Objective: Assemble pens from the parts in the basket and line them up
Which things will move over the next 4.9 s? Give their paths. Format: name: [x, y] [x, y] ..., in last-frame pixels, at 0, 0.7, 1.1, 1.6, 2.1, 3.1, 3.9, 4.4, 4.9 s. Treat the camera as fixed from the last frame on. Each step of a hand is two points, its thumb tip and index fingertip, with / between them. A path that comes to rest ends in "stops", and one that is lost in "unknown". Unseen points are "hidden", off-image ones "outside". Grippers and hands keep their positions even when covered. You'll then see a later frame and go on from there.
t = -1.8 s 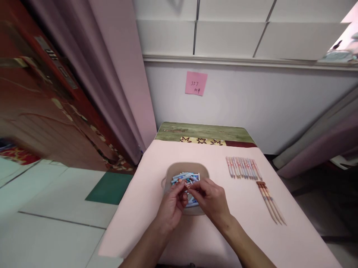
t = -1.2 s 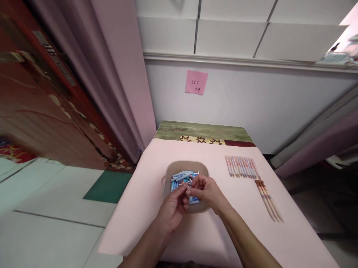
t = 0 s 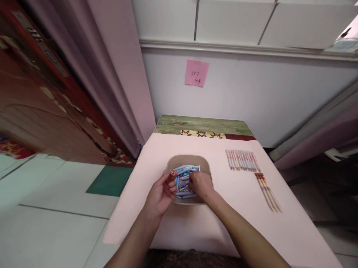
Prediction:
peach pen tip section: [173, 173] [173, 174] [174, 174] [171, 173] [170, 174] [186, 174] [190, 176] [190, 179] [166, 167]
left hand: [172, 172]/[172, 172] [172, 172]/[172, 173] [172, 172]/[172, 173] [170, 171]/[169, 172] [169, 172]/[169, 173] [183, 171]/[186, 173] [188, 174]/[188, 175] [190, 177]/[189, 177] [165, 166]/[166, 166]
right hand: [191, 182]/[191, 181] [190, 180]/[190, 181] [187, 190]/[186, 190] [188, 180]/[186, 180] [181, 190]/[182, 191] [201, 175]/[201, 182] [198, 181]/[199, 173] [197, 182]/[194, 173] [210, 174]/[206, 174]

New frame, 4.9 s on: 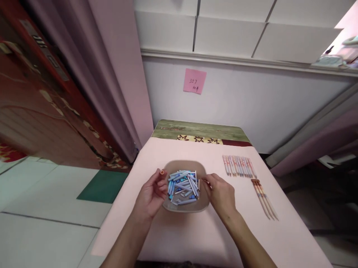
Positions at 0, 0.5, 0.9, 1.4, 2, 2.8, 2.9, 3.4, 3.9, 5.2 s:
peach pen barrel with orange-brown end: hidden hidden hidden hidden hidden hidden hidden [196, 179] [167, 181] [167, 184]
peach pen tip section: [162, 173] [163, 177] [162, 179] [162, 180] [165, 182] [166, 183] [166, 183] [169, 181] [166, 181] hidden
left hand: [162, 172]/[162, 172] [162, 176]/[164, 174] [159, 179]/[161, 177] [163, 183]/[163, 180] [167, 184]/[167, 182] [166, 184]/[167, 181] [166, 184]/[167, 181] [172, 182]/[173, 181] [164, 179]/[165, 178] [166, 184]/[165, 182]
right hand: [206, 180]/[203, 180] [197, 183]/[197, 184] [205, 176]/[204, 178] [196, 191]/[197, 182] [198, 183]/[198, 181] [196, 194]/[198, 187] [197, 194]/[199, 187] [204, 180]/[209, 182] [193, 181]/[194, 183] [193, 178]/[193, 181]

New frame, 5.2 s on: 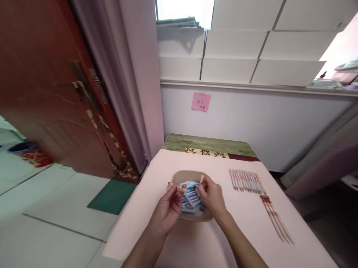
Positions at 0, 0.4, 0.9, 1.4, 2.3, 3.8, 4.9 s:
peach pen barrel with orange-brown end: [177, 187] [194, 199] [201, 211] [207, 218] [201, 216] [207, 221] [202, 221]
peach pen tip section: hidden hidden hidden [221, 231] [223, 233] [221, 234] [222, 240]
white pen refill: [201, 181] [225, 215] [231, 227] [223, 231] hidden hidden hidden
left hand: [176, 187]/[175, 185] [192, 198]/[194, 195] [200, 211]/[201, 206] [207, 218]/[207, 214] [204, 218]/[206, 216] [214, 223]/[214, 220] [207, 220]/[207, 219]
right hand: [200, 185]/[199, 188] [224, 218]/[223, 214] [233, 234]/[231, 228] [223, 237]/[222, 220] [229, 240]/[226, 232] [226, 237]/[222, 235] [224, 247]/[226, 240]

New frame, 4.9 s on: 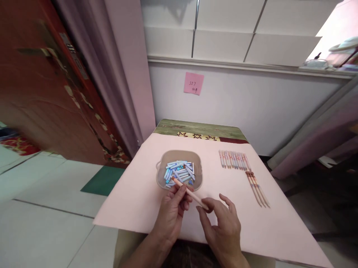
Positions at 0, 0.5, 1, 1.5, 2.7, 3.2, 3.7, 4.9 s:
peach pen barrel with orange-brown end: [183, 188] [186, 190] [186, 190] [188, 192] [205, 184] [209, 183] [206, 183] [188, 190]
peach pen tip section: [200, 203] [202, 207] [202, 207] [200, 213] [209, 203] [214, 205] [210, 203] [195, 207]
left hand: [187, 186]/[188, 187] [188, 190]/[193, 192] [189, 192]/[192, 190] [190, 192]/[193, 193] [180, 168]/[182, 169] unknown
right hand: [202, 208]/[204, 201] [201, 208]/[202, 205] [203, 209]/[201, 204] [202, 202]/[193, 218] [207, 201]/[205, 202] [211, 199]/[208, 200] [209, 199]/[206, 201] [193, 208]/[194, 214]

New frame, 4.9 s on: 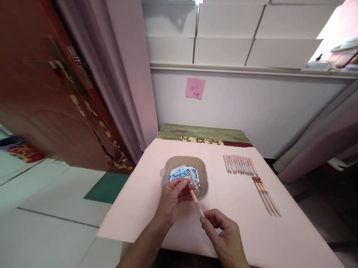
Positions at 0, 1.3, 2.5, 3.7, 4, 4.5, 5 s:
peach pen barrel with orange-brown end: [195, 199] [197, 204] [256, 188] [255, 185] [256, 189] stops
peach pen tip section: [204, 218] [204, 220] [266, 205] stops
left hand: [187, 179]/[190, 182] [193, 185]/[193, 189] [151, 191]/[150, 189] [152, 192]/[151, 191] stops
right hand: [201, 219]/[202, 226] [202, 221]/[201, 223] [266, 199]/[265, 200] [255, 193]/[254, 194] [228, 195]/[229, 197] [220, 198]/[220, 200] [197, 180]/[195, 181]

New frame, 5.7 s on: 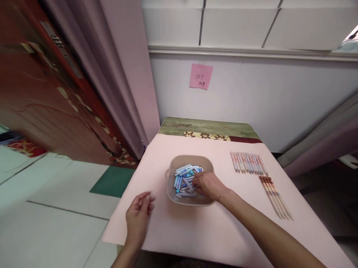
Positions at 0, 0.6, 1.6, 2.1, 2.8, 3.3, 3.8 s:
light blue pen barrel: hidden [219, 171] [218, 171] [217, 172] [219, 170] [207, 176] [208, 176]
left hand: [150, 195]/[149, 193] [186, 171]/[188, 171] [185, 166]/[187, 167] [188, 168]/[190, 169] [188, 167]/[189, 169] [189, 167]/[192, 169] [190, 168]/[193, 171]
right hand: [198, 188]/[196, 187] [222, 167]/[218, 168] [220, 173]/[214, 173] [221, 174]/[214, 173] [220, 175]/[216, 173] [214, 181]/[210, 179] [215, 182]/[210, 180]

